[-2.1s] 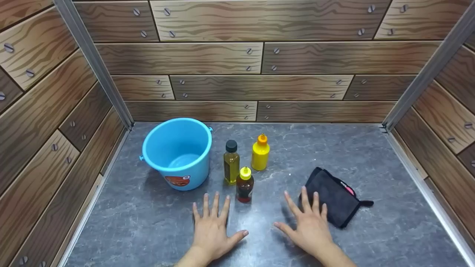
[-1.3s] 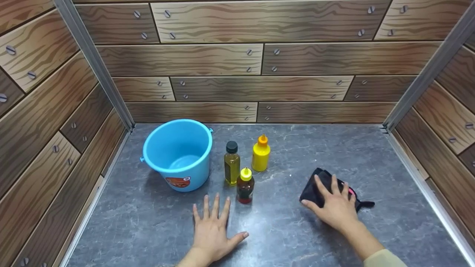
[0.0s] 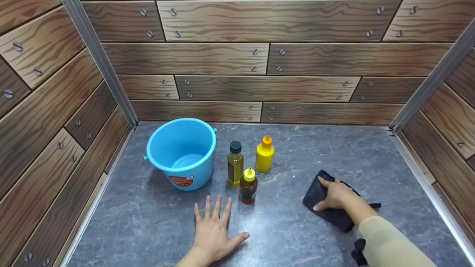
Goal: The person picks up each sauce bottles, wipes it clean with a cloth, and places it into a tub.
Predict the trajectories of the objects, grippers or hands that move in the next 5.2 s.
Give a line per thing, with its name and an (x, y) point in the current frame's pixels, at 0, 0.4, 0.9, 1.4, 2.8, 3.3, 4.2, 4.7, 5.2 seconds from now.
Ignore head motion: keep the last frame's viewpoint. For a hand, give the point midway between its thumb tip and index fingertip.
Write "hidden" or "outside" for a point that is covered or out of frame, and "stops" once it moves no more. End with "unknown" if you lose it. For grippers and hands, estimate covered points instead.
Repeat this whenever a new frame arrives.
black cloth with pink patch: (332, 202) (331, 203) (328, 209) (324, 211) (289, 207) (275, 203) (264, 196) (259, 197) (256, 197)
right hand: (321, 193) (321, 195) (320, 200) (319, 203) (295, 197) (282, 193) (273, 187) (268, 188) (266, 189)

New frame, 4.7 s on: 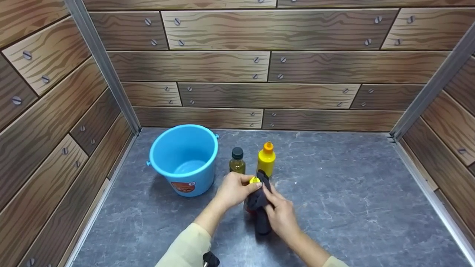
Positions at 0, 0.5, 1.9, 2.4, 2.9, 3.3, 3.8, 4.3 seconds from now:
black cloth with pink patch: (260, 203) (258, 203) (259, 204) (261, 207) (264, 211) (266, 213) (275, 214) (289, 213)
right hand: (270, 194) (268, 195) (269, 201) (270, 204) (271, 209) (272, 211) (277, 214) (295, 210)

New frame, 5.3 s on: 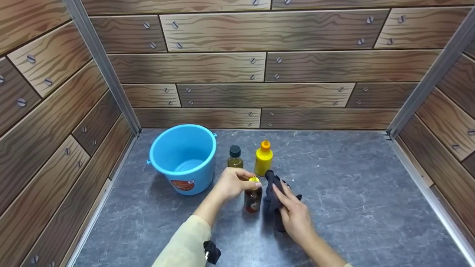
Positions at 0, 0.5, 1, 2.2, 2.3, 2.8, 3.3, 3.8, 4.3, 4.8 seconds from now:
black cloth with pink patch: (276, 202) (267, 197) (263, 199) (269, 204) (268, 204) (271, 205) (274, 206) (276, 209) (281, 209) (286, 200)
right hand: (282, 195) (274, 191) (271, 194) (272, 203) (272, 203) (272, 205) (273, 207) (276, 213) (286, 202) (295, 194)

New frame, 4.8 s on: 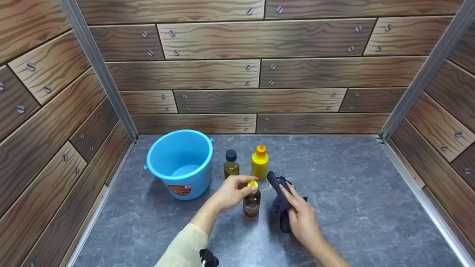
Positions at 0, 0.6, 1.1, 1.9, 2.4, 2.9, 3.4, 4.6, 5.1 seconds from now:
black cloth with pink patch: (282, 202) (281, 198) (275, 196) (264, 198) (263, 198) (263, 200) stops
right hand: (291, 196) (290, 193) (282, 189) (269, 190) (268, 192) (269, 195) stops

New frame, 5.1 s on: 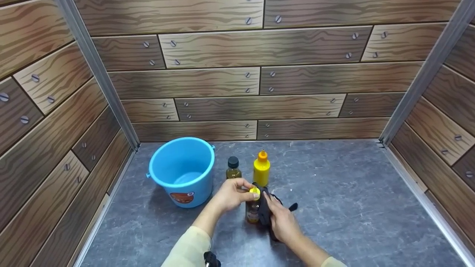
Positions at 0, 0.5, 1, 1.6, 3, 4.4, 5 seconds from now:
black cloth with pink patch: (267, 210) (270, 213) (271, 214) (275, 215) (278, 215) (286, 200) (277, 196)
right hand: (273, 203) (272, 207) (272, 209) (274, 214) (284, 209) (294, 193) (283, 188)

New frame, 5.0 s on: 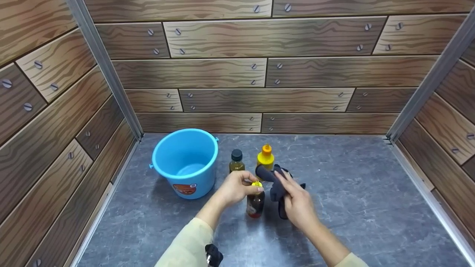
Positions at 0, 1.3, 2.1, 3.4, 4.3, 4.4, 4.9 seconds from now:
black cloth with pink patch: (280, 191) (270, 198) (269, 199) (272, 205) (277, 207) stops
right hand: (286, 183) (274, 192) (274, 195) (274, 198) (276, 206) (276, 207) (278, 211)

